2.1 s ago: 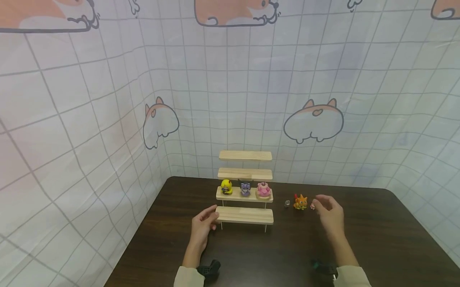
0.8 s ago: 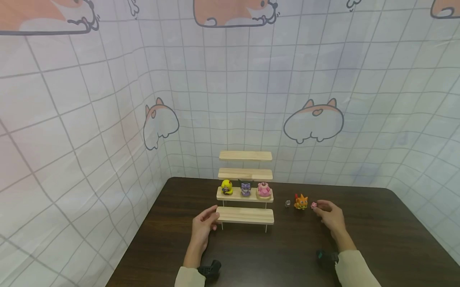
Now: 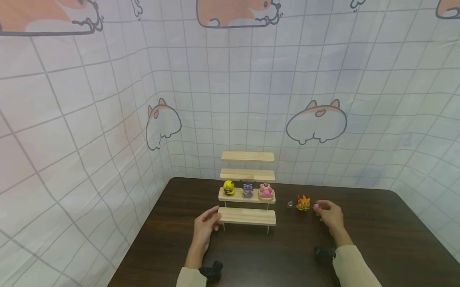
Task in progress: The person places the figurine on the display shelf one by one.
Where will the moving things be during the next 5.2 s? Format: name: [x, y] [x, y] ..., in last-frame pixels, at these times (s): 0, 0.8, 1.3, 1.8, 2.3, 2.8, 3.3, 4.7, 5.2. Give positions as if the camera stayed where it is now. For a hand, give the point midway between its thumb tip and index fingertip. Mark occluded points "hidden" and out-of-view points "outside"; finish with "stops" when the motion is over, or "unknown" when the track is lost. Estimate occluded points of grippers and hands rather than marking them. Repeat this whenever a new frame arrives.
small pink figurine: [316, 207] [316, 208] [316, 210] [314, 212] [315, 208] [307, 204] [297, 201] [252, 213] [239, 211]
right hand: [311, 203] [311, 203] [311, 204] [310, 207] [309, 202] [302, 198] [293, 196] [249, 209] [235, 207]

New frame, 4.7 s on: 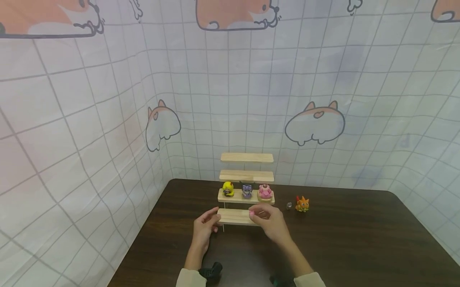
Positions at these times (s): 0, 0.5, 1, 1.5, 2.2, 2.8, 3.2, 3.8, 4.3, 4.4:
small pink figurine: [252, 214] [238, 212] [233, 211] [229, 212] stops
right hand: [248, 210] [235, 208] [229, 207] [227, 207] [226, 207] [226, 208] [228, 208] [241, 213] [265, 212] [271, 210]

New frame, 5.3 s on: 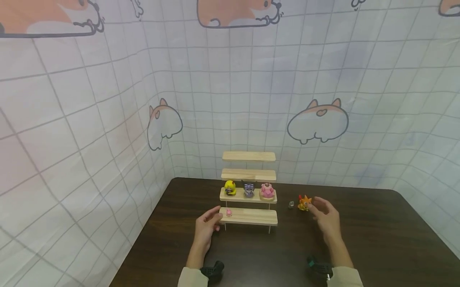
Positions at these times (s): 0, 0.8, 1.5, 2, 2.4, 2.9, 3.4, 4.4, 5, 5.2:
orange spiky-haired figurine: [305, 203] [305, 203] [305, 203] [306, 204] [307, 204] [308, 204] [310, 202] [299, 199] [292, 200] [286, 200]
right hand: [308, 198] [304, 200] [302, 200] [303, 200] [304, 201] [306, 200] [308, 197] [298, 194] [289, 193] [284, 194]

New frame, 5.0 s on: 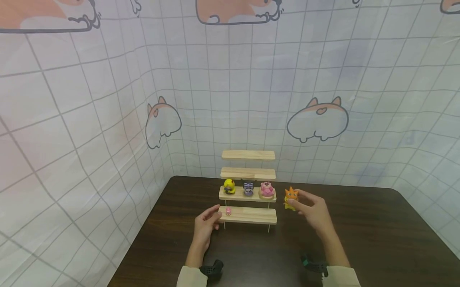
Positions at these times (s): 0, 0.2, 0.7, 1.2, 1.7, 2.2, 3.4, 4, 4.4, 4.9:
orange spiky-haired figurine: [291, 199] [286, 199] [276, 203] [263, 207] [253, 209] [248, 208] stops
right hand: [289, 192] [283, 193] [273, 196] [260, 202] [250, 206] [247, 205] [244, 206] [248, 206] [273, 207] [295, 200]

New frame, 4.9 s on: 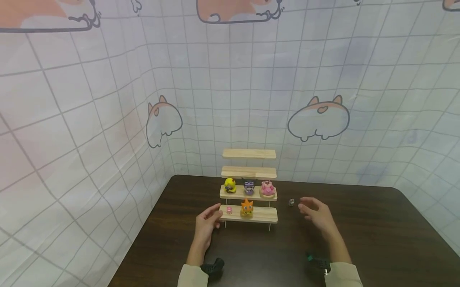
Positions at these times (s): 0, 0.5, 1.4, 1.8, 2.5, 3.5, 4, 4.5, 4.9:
right hand: [296, 199] [294, 202] [289, 199] [289, 199] [289, 199] [289, 204] [290, 204] [289, 203] [286, 200]

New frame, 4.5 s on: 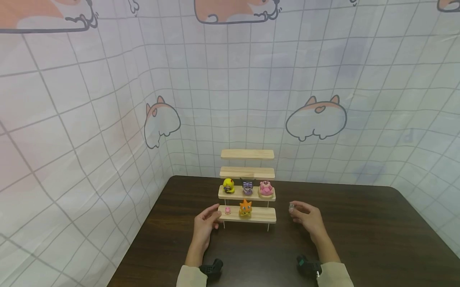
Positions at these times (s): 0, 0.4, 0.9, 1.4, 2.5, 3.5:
tiny gray figurine: [292, 206] [289, 203] [281, 199] [275, 198] [266, 208] [265, 210]
right hand: [288, 203] [285, 200] [278, 197] [271, 197] [262, 206] [262, 208]

